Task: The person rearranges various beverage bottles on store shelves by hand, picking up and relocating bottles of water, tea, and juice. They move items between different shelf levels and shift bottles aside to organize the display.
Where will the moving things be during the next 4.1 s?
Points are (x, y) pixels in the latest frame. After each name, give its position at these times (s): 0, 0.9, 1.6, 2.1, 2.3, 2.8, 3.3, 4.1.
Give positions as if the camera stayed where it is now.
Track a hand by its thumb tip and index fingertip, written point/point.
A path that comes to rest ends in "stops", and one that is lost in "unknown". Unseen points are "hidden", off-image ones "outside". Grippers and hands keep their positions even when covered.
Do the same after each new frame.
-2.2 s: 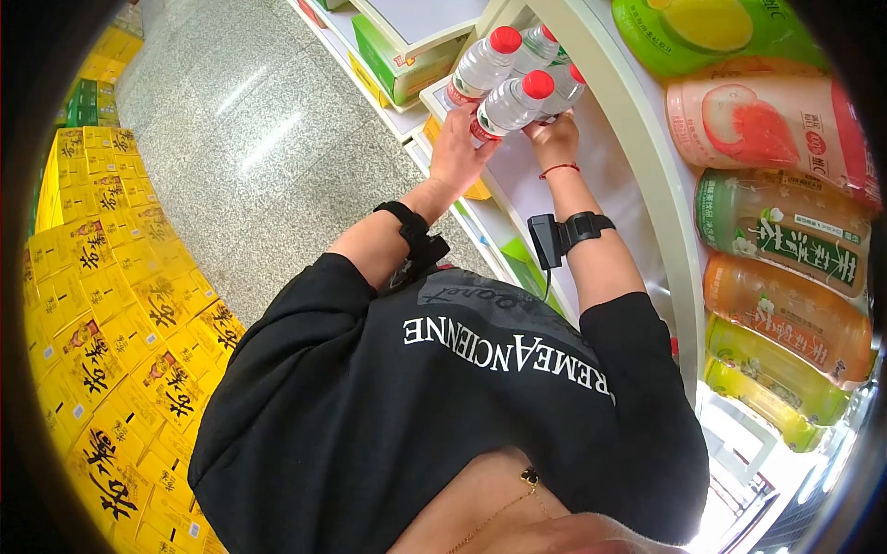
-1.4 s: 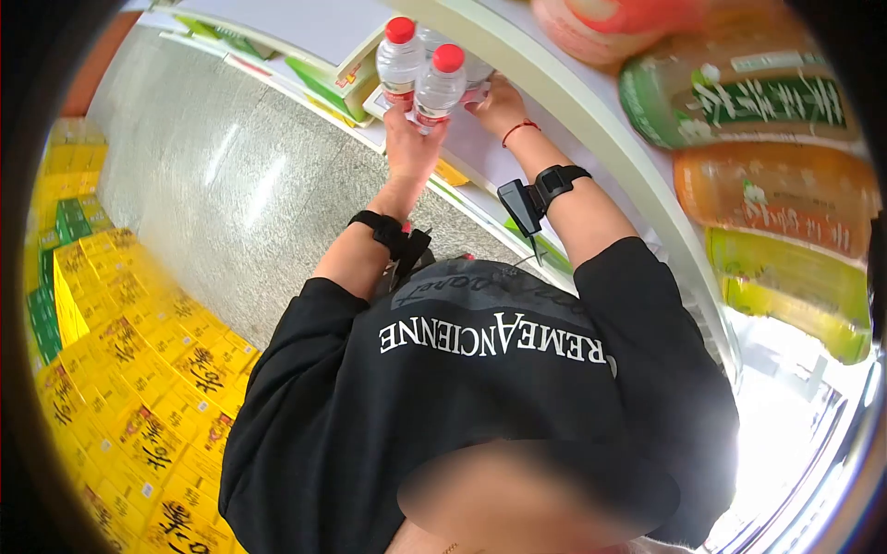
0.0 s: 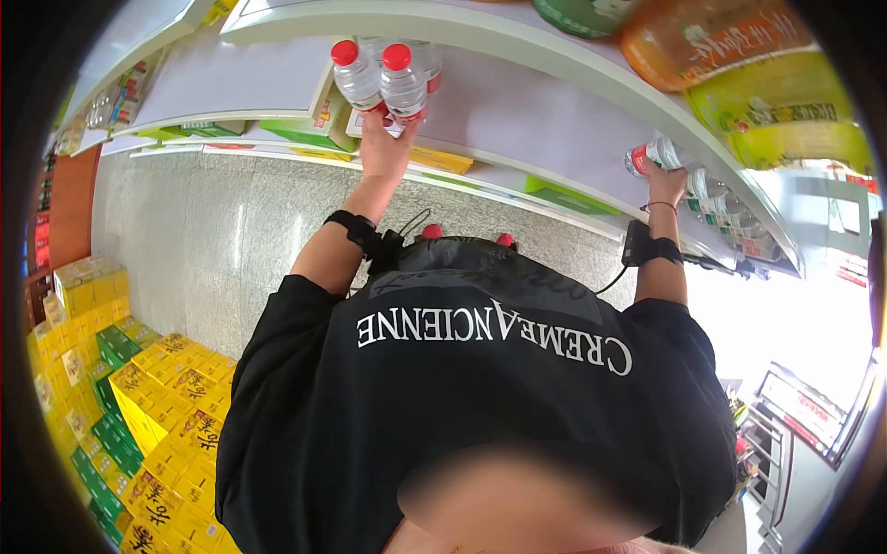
red-capped water bottle: (653, 157) (451, 56) hidden hidden hidden (441, 47) stops
green-capped water bottle: (696, 188) (696, 188) (696, 188) (696, 188) (696, 188) (696, 188) (698, 182) (583, 134)
left hand: (419, 122)/(389, 112) (406, 143)/(384, 104) (408, 146)/(380, 105) (408, 148)/(381, 106) (402, 150)/(382, 112) (546, 166)/(547, 136) (703, 216)/(703, 171) (612, 158)/(581, 126)
right hand: (641, 154)/(662, 150) (447, 58)/(456, 38) (431, 64)/(436, 43) (423, 65)/(424, 44) (428, 65)/(432, 44) (638, 174)/(644, 159) (704, 214)/(726, 205) (696, 204)/(706, 193)

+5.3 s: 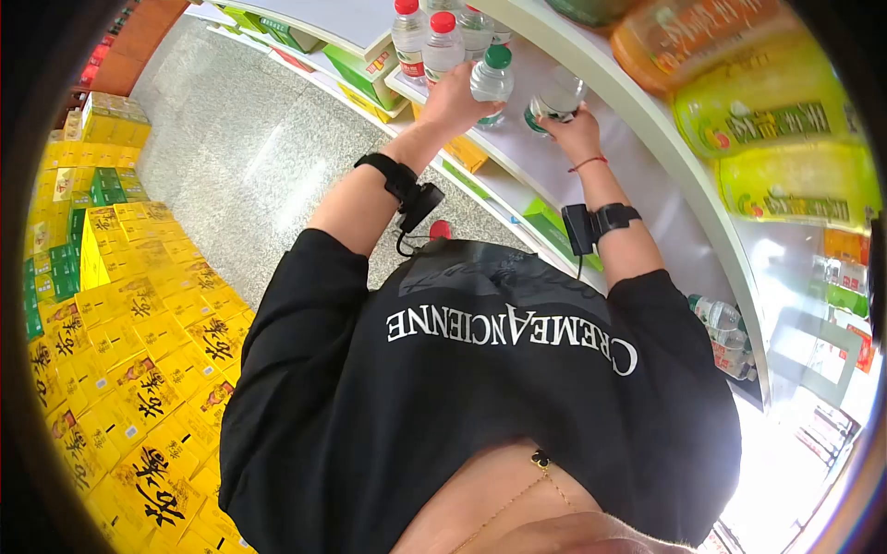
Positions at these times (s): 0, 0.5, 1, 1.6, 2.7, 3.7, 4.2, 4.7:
green-capped water bottle: (491, 86) (490, 92) (492, 90) (480, 80) stops
green-capped water bottle: (554, 101) (530, 70) (529, 71) (511, 67) stops
green-capped water bottle: (712, 313) (712, 313) (712, 313) (712, 313) (707, 314) (646, 204) (540, 69) (536, 67)
left hand: (501, 106)/(477, 68) (486, 129)/(457, 111) (486, 123)/(459, 111) (479, 118)/(454, 115) (484, 125)/(445, 105) (477, 139)/(447, 114) (468, 132)/(446, 101) (468, 124)/(449, 99)
right hand: (540, 118)/(560, 105) (509, 92)/(529, 76) (508, 103)/(520, 80) (499, 96)/(513, 70) (692, 320)/(711, 322) (631, 205)/(649, 193) (524, 82)/(540, 73) (522, 82)/(534, 72)

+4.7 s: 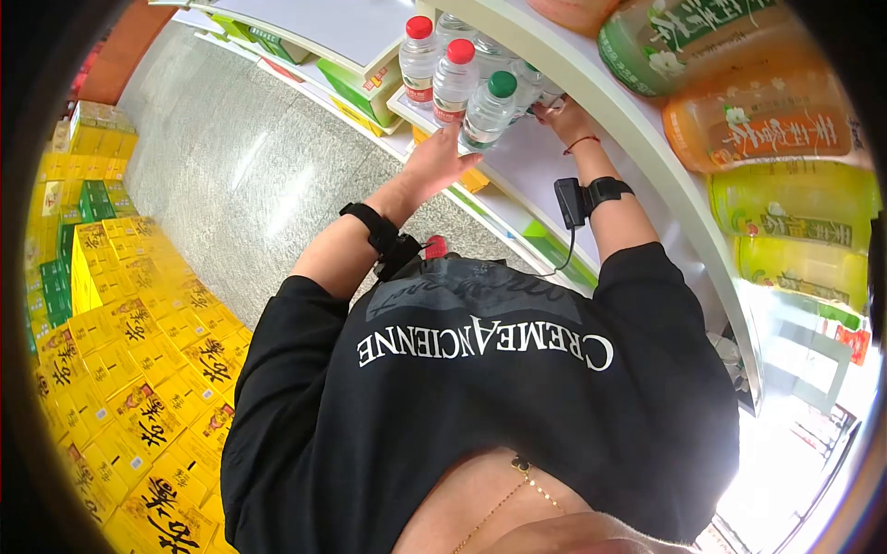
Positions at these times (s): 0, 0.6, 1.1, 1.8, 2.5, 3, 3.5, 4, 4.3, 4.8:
green-capped water bottle: (716, 352) (716, 352) (716, 352) (704, 338) (615, 159) (567, 91) hidden hidden hidden hidden
left hand: (480, 158)/(459, 129) (490, 152)/(459, 124) (489, 144)/(458, 121) (487, 141)/(447, 113) (488, 149)/(462, 126) (472, 157)/(453, 124) (464, 165)/(447, 129) (471, 170)/(457, 140) (546, 213)/(542, 190) (695, 338)/(703, 316)
right hand: (532, 110)/(544, 98) (520, 109)/(529, 101) (680, 314)/(689, 311) (694, 332)/(705, 343) (608, 160)/(619, 152) (572, 91)/(574, 96) (547, 87)/(550, 86) (559, 132)/(560, 127) (638, 247)/(637, 241) (711, 381)/(720, 384)

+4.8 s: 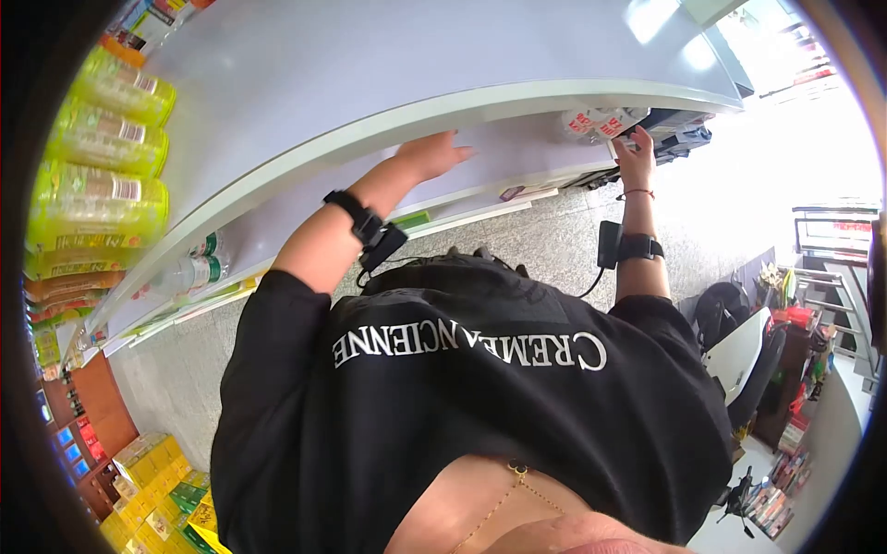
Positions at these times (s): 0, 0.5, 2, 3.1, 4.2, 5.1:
white-capped clear bottle with red lettering: (585, 122) hidden (201, 256) (215, 250) (215, 249) (216, 262)
white-capped clear bottle with red lettering: (618, 123) hidden (218, 224) (213, 218) (207, 223) (210, 226)
left hand: (474, 152)/(463, 125) (599, 132)/(579, 111) (214, 256)/(191, 250) (242, 257)/(219, 260) (241, 257)/(225, 266) (239, 257)/(229, 269)
right hand: (613, 140)/(632, 128) (608, 127)/(622, 118) (243, 214)/(236, 195) (247, 226)/(243, 203) (241, 232)/(233, 213) (264, 223)/(257, 203)

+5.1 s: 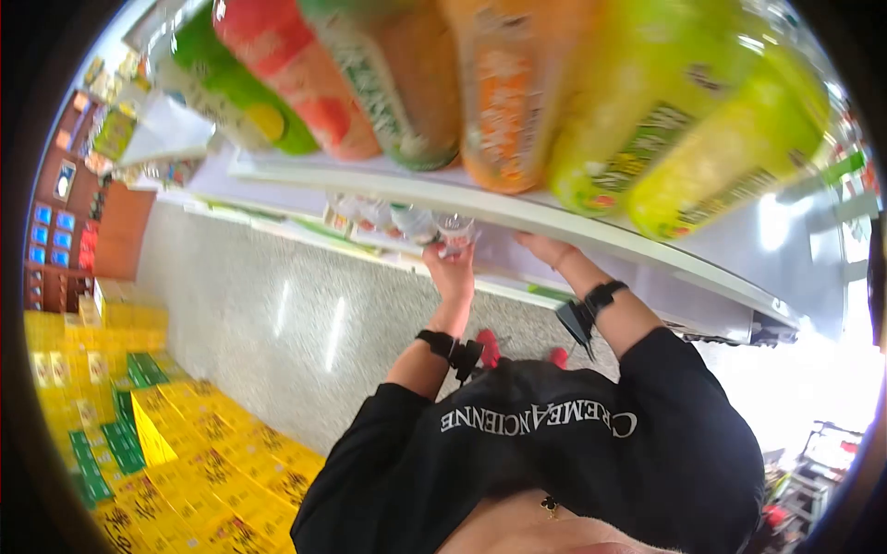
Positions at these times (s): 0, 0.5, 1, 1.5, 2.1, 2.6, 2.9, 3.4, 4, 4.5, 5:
left hand: (469, 244)/(445, 245) (476, 256)/(448, 253) (668, 338)/(663, 321) (731, 333)/(728, 319) (760, 347)/(755, 340) (786, 374)/(781, 371) (814, 347)/(812, 343) (834, 322)/(833, 318) (839, 288)/(836, 287) (837, 241)/(834, 240) (834, 215)/(832, 216)
right hand: (514, 232)/(516, 209) (694, 372)/(701, 358) (704, 480)/(707, 476) (768, 447)/(770, 442) (785, 452)/(783, 447) (826, 382)/(826, 375) (831, 361)/(830, 355) (838, 329)/(837, 324) (833, 262)/(831, 259) (820, 208)/(818, 205) (803, 162)/(798, 159)

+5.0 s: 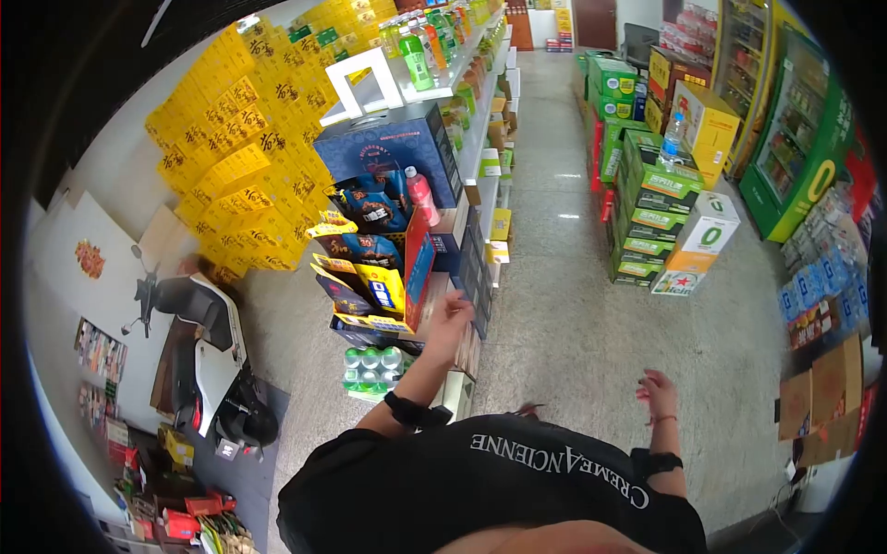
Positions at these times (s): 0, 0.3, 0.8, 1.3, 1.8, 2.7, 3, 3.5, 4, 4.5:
clear water bottle with white label: hidden (425, 51) (425, 51) (425, 51) (423, 49) (398, 57) stops
left hand: (470, 311)/(464, 293) (465, 257)/(454, 245) (472, 143)/(459, 139) (458, 78)/(432, 72) (437, 76)/(409, 76) (436, 79)/(417, 80) stops
right hand: (644, 380)/(644, 372) (606, 282)/(602, 276) (578, 167)/(575, 165) (501, 73)/(492, 68) (437, 70)/(425, 63) (417, 81)/(400, 80) (420, 80)/(402, 79) (417, 80)/(399, 75) (441, 46)/(439, 38) (441, 63)/(433, 61)

